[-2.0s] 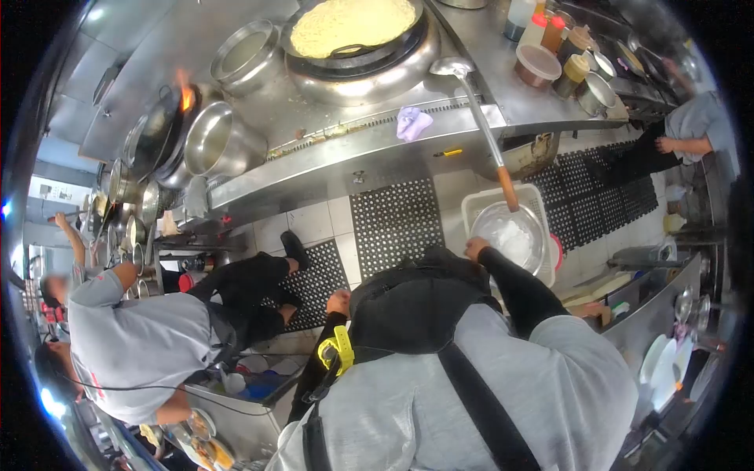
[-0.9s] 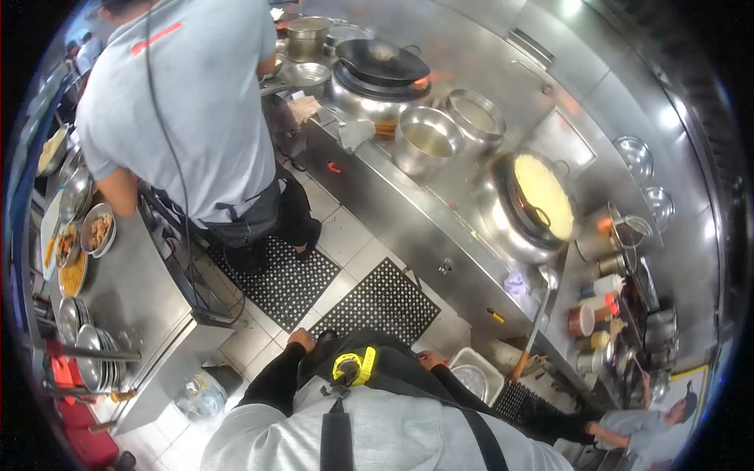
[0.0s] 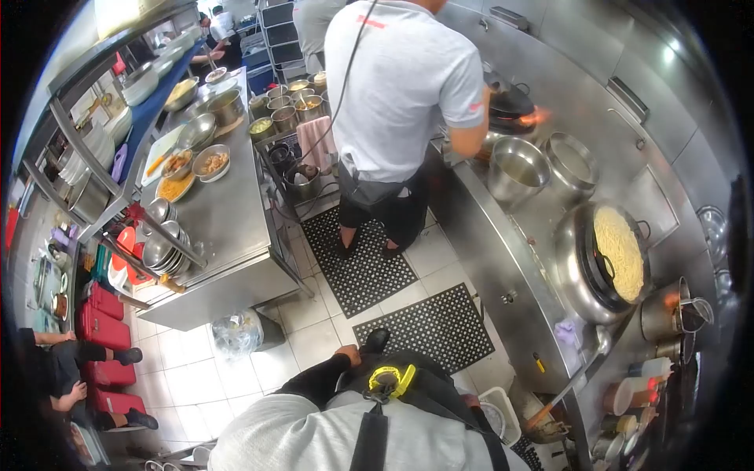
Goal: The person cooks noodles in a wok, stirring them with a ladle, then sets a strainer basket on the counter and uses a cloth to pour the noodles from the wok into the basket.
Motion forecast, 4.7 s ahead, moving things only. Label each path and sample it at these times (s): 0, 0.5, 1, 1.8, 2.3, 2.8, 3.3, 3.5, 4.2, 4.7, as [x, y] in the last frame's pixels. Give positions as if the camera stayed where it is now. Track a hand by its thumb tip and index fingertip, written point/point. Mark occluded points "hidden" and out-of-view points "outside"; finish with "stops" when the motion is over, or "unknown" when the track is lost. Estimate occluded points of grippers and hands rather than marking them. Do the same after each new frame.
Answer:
left hand: [358, 358]/[354, 357] [347, 322]/[347, 322] [344, 286]/[343, 285] [363, 295]/[360, 290] [431, 331]/[430, 327] [356, 352]/[348, 353] [382, 318]/[376, 317] [390, 307]/[384, 307] [404, 301]/[398, 299] [392, 335]/[388, 332]
right hand: [456, 399]/[458, 400] [441, 371]/[444, 369] [359, 406]/[361, 408] [407, 414]/[408, 416] [468, 408]/[471, 407] [468, 371]/[476, 363] [472, 375]/[480, 370] [474, 381]/[482, 379] [449, 432]/[446, 437] [465, 387]/[464, 388]

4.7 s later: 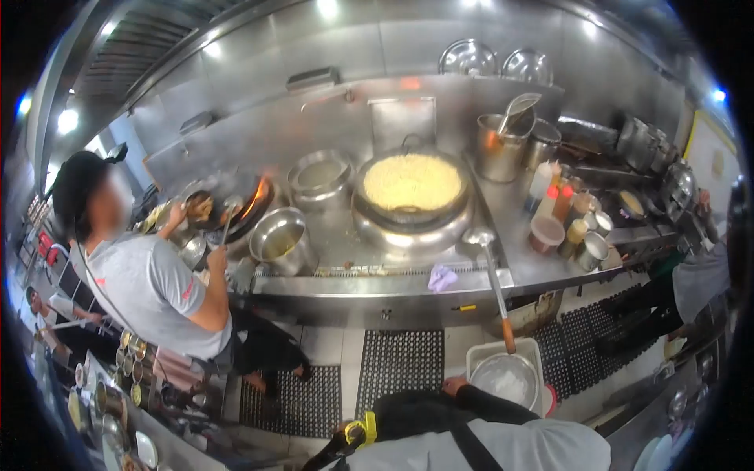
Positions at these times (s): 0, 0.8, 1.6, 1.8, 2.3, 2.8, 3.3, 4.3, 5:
left hand: [359, 425]/[356, 426] [378, 423]/[374, 423] [377, 430]/[372, 431] [376, 426]/[373, 427] [379, 423]/[375, 426] [384, 420]/[378, 423] [378, 418]/[376, 422] [434, 377]/[437, 373] [431, 386]/[444, 380]
right hand: [443, 388]/[445, 387] [478, 397]/[480, 398] [479, 394]/[481, 392] [477, 393]/[480, 391] [480, 396]/[482, 395] [482, 394]/[483, 391] [482, 394]/[483, 393] [444, 382]/[432, 367] [443, 390]/[430, 378]

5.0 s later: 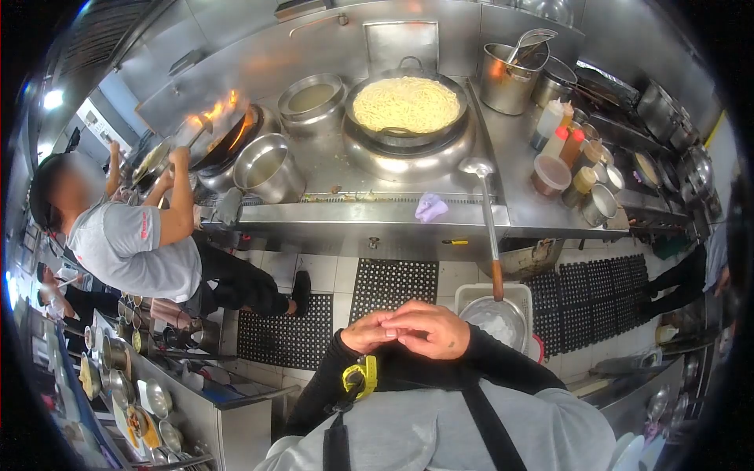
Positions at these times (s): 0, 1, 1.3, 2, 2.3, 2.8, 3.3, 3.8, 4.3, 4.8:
left hand: [394, 332]/[413, 326] [394, 339]/[413, 328] [398, 333]/[412, 329] [395, 343]/[403, 343] [395, 351]/[400, 352] [400, 348]/[406, 347] [403, 341]/[409, 337] [401, 337]/[408, 335] [401, 333]/[407, 333] [401, 330]/[409, 331]
right hand: [404, 340]/[389, 323] [398, 345]/[384, 332] [403, 341]/[391, 325] [403, 350]/[388, 335] [404, 354]/[385, 338] [406, 349]/[380, 328] [406, 340]/[389, 322] [403, 342]/[396, 328] stops

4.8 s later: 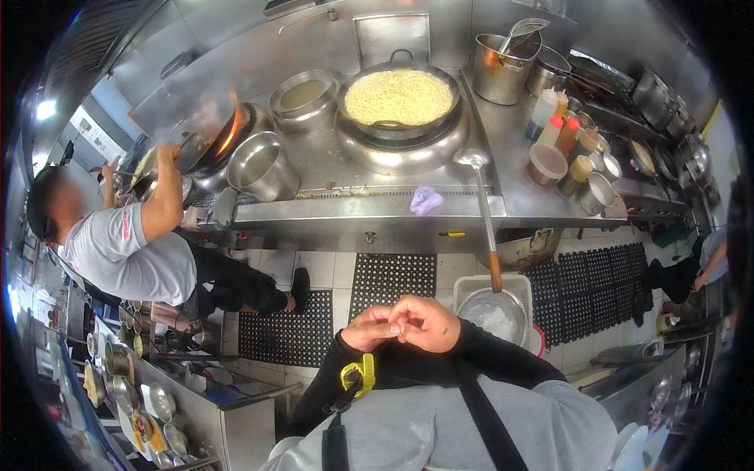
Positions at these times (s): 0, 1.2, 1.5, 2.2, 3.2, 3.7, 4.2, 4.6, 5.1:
left hand: [397, 325]/[405, 325] [398, 337]/[406, 335] [395, 329]/[401, 327] [390, 325]/[397, 323] [388, 329]/[402, 332] [376, 333]/[396, 337] [386, 337]/[401, 337] [387, 339]/[398, 340] [393, 335]/[403, 333]
right hand: [400, 327]/[395, 322] [402, 337]/[393, 327] [404, 330]/[397, 324] [399, 330]/[388, 316] [398, 333]/[384, 325] [390, 333]/[376, 324] [396, 336]/[371, 329] [399, 339]/[373, 326] [399, 330]/[378, 326]

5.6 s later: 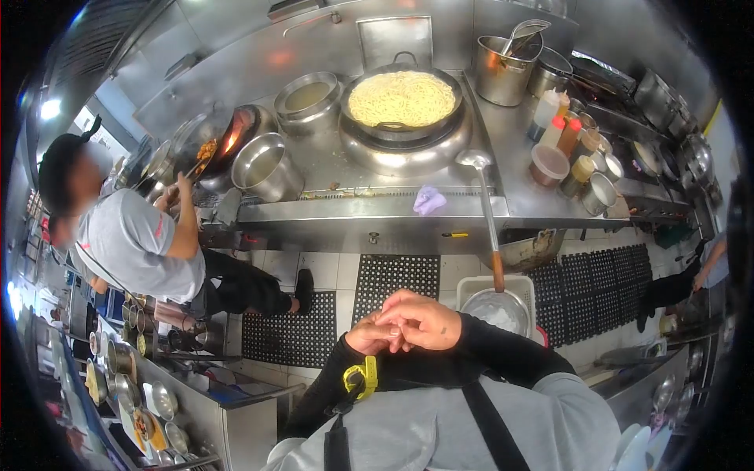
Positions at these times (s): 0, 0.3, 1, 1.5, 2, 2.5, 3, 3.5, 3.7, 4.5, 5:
left hand: [396, 329]/[407, 329] [396, 327]/[406, 327] [398, 324]/[408, 329] [400, 320]/[404, 334] [400, 321]/[399, 338] [399, 319]/[403, 333] [401, 319]/[404, 333] [393, 299]/[394, 296] [386, 298]/[381, 291] outside outside
right hand: [401, 328]/[383, 325] [401, 327]/[382, 324] [409, 322]/[387, 320] [408, 322]/[390, 320] [408, 320]/[392, 316] [407, 319]/[393, 314] [408, 321]/[394, 316] [423, 297]/[412, 288] [425, 299]/[415, 289] [419, 313]/[410, 305] [419, 314]/[408, 303]

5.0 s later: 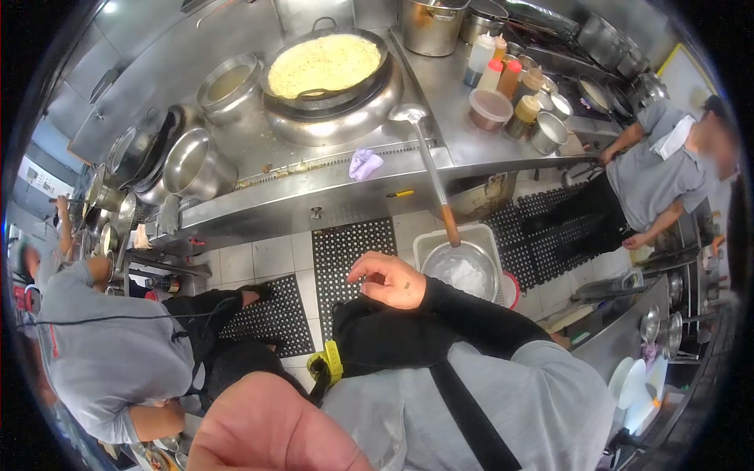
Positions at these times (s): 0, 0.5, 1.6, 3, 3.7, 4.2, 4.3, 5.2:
long metal ladle with wooden handle: [432, 167] [432, 167] [432, 167] [432, 167] [432, 167] [432, 167] [432, 167] [420, 145]
left hand: outside outside outside outside [337, 465]/[330, 458] [318, 156]/[309, 146] [316, 139]/[310, 128] [313, 92]/[315, 81]
right hand: [368, 289]/[354, 279] [368, 288]/[356, 279] [366, 287]/[353, 280] [362, 292]/[351, 285] [367, 286]/[356, 279] [363, 257]/[354, 248] [362, 250]/[354, 241] [429, 189]/[436, 173]

